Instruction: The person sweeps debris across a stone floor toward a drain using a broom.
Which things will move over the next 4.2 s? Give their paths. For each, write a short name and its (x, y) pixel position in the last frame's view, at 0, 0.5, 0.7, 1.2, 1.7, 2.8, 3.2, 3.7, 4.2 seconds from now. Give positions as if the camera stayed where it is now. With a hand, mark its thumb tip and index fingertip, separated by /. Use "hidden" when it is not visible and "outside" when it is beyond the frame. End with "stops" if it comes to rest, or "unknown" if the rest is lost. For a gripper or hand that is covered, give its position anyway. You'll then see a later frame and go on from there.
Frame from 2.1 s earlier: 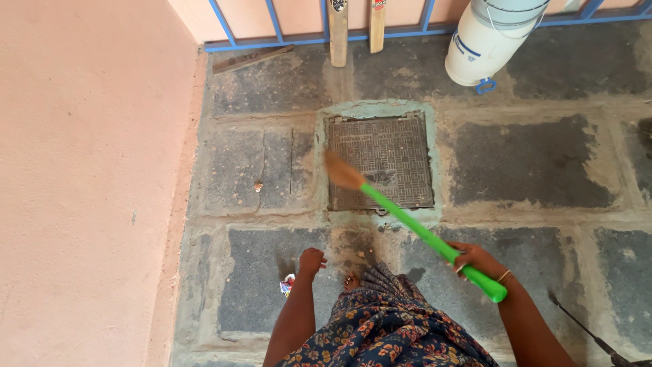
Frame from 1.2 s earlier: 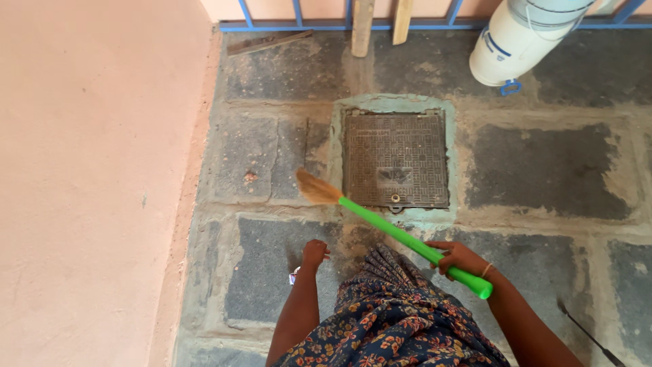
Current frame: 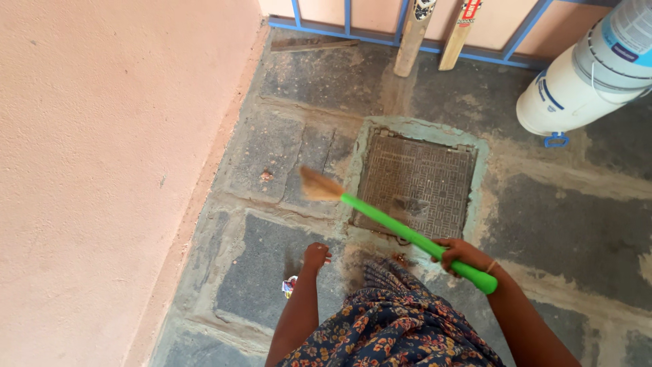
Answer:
grass broom with green handle: (375, 214) (442, 168) (404, 187) (400, 174) (408, 161) (378, 135) (338, 154) (406, 100) (348, 121)
left hand: (331, 242)/(331, 243) (335, 234)/(336, 235) (338, 231)/(339, 233) (339, 222)/(341, 224) (335, 225)/(336, 227) (300, 195)/(302, 197) (305, 176)/(307, 177) (297, 180)/(298, 181) (291, 167)/(292, 169)
right hand: (444, 263)/(428, 242) (455, 206)/(452, 196) (436, 230)/(429, 213) (462, 213)/(447, 194) (435, 200)/(427, 186) (394, 168)/(391, 162) (393, 184)/(381, 169) (414, 127)/(419, 115) (383, 151)/(379, 138)

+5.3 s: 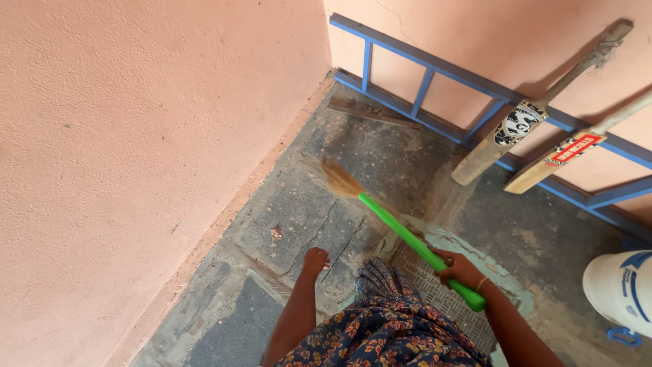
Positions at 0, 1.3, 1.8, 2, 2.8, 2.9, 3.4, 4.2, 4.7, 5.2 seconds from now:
grass broom with green handle: (388, 219) (393, 162) (367, 180) (355, 169) (343, 159) (345, 147) (345, 137) (352, 120) (333, 180) (328, 140)
left hand: (330, 248)/(330, 249) (324, 230)/(325, 233) (316, 219)/(317, 221) (312, 214)/(313, 217) (301, 191)/(303, 194) (300, 188)/(302, 190) (295, 192)/(297, 195) (302, 203)/(304, 205) (304, 198)/(306, 201) (303, 212)/(304, 215)
right hand: (440, 277)/(430, 249) (428, 212)/(425, 196) (410, 221)/(400, 202) (419, 207)/(406, 187) (400, 195)/(389, 175) (400, 187)/(393, 166) (370, 176)/(368, 166) (381, 160)/(379, 140) (408, 206)/(388, 182) (369, 177)/(361, 158)

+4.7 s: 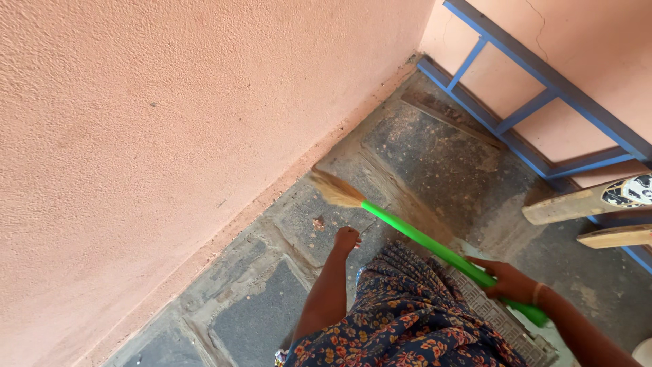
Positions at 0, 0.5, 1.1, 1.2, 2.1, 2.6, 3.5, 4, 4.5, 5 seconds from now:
grass broom with green handle: (402, 227) (406, 177) (392, 226) (406, 217) (394, 283) (381, 305) (331, 287) (322, 310) (291, 311) (319, 307)
left hand: (360, 229)/(361, 230) (355, 241)/(355, 243) (350, 245)/(351, 247) (349, 252)/(349, 254) (329, 320)/(330, 319) (312, 325)/(313, 324) (262, 337)/(264, 334) (266, 328)/(268, 327) (244, 345)/(247, 343) (254, 333)/(256, 331)
right hand: (485, 294)/(466, 253) (443, 236)/(438, 208) (482, 302)/(465, 262) (476, 294)/(466, 255) outside/(449, 331) outside/(407, 332) (355, 341)/(355, 315) outside/(379, 352) outside/(327, 331) outside/(370, 348)

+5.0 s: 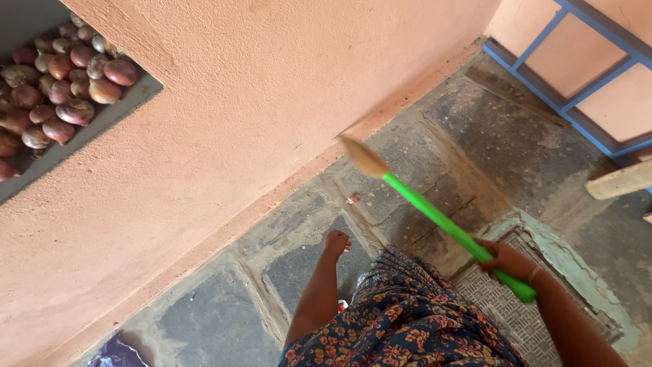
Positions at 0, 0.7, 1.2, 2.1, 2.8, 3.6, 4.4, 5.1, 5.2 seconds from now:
grass broom with green handle: (420, 203) (391, 247) (478, 198) (460, 181) (426, 222) (410, 250) (465, 270) (463, 279) (479, 288)
small pinkish-brown peel scrap: (354, 198) (354, 198) (378, 212) (392, 222) (392, 222) hidden (407, 219) (335, 214) (298, 207)
left hand: (351, 231)/(350, 232) (356, 230)/(356, 233) (355, 232)/(355, 233) (352, 234)/(351, 236) (361, 231)/(361, 233) (364, 252)/(361, 251) (363, 281)/(363, 286) (339, 304)/(338, 306) (336, 305)/(336, 306)
right hand: (480, 272)/(468, 239) (464, 301)/(441, 266) (493, 250)/(497, 227) (477, 237)/(479, 215) (481, 295)/(478, 265) (451, 314)/(445, 281) (475, 338)/(479, 309) (481, 362)/(486, 328) (486, 355)/(491, 325)

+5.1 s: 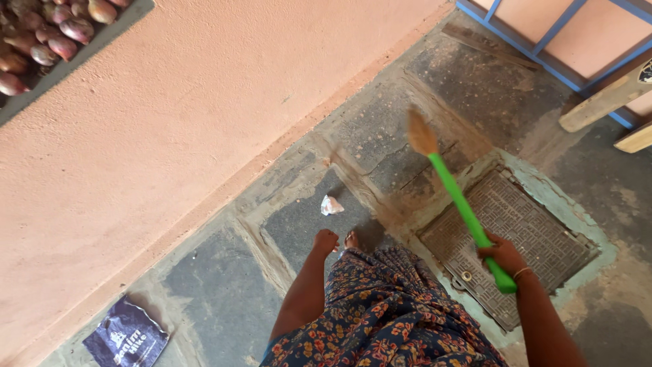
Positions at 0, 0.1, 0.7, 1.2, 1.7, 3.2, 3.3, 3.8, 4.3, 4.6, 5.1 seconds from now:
grass broom with green handle: (450, 186) (466, 191) (372, 226) (425, 192) (344, 218) (456, 224) (459, 227) (377, 222) (485, 191) (442, 201) (418, 186)
small pinkish-brown peel scrap: (328, 160) (297, 154) stops
left hand: (340, 232)/(339, 236) (338, 233)/(337, 236) (335, 232)/(334, 234) (306, 248)/(306, 248) (290, 241)/(291, 242) (300, 240)/(301, 240) (302, 241)/(303, 241) (335, 223)/(337, 225) (339, 228)/(339, 229) (337, 229)/(336, 230) (342, 215)/(341, 217)
right hand: (473, 251)/(475, 226) (477, 246)/(479, 224) (417, 285)/(410, 256) (432, 234)/(432, 216) (377, 278)/(379, 250) (445, 269)/(453, 253) (443, 265)/(449, 253) (421, 279)/(414, 253) (491, 238)/(495, 221) (451, 248)/(450, 235) (458, 248)/(457, 223)

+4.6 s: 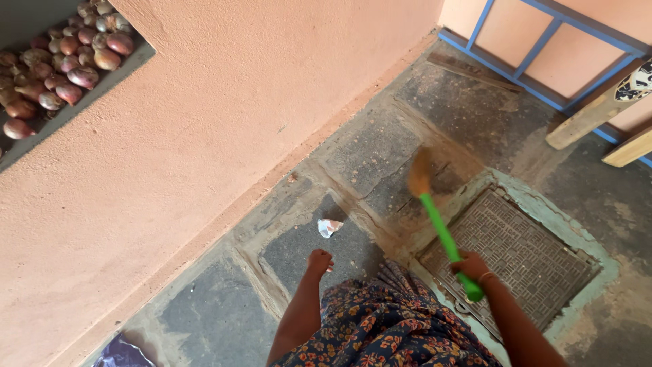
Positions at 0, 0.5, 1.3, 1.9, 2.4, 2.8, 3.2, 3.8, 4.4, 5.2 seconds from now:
grass broom with green handle: (436, 220) (411, 205) (413, 174) (484, 135) (437, 137) (498, 88) (541, 91) (477, 89) (479, 80) (435, 118)
left hand: (334, 251)/(333, 252) (338, 236)/(337, 239) (360, 178)/(361, 180) (363, 180)/(363, 186) (381, 156)/(381, 160) (394, 143)/(394, 148) (383, 153)/(382, 157) (395, 146)/(393, 151) (379, 175)/(378, 180) (364, 176)/(363, 180)
right hand: (447, 267)/(446, 254) (454, 267)/(452, 242) (445, 217)/(442, 202) (496, 175)/(498, 164) (477, 172)/(469, 161) (532, 128)/(525, 122) (535, 112)/(534, 117) (517, 132)/(512, 120) (481, 105)/(481, 106) (496, 150)/(485, 140)

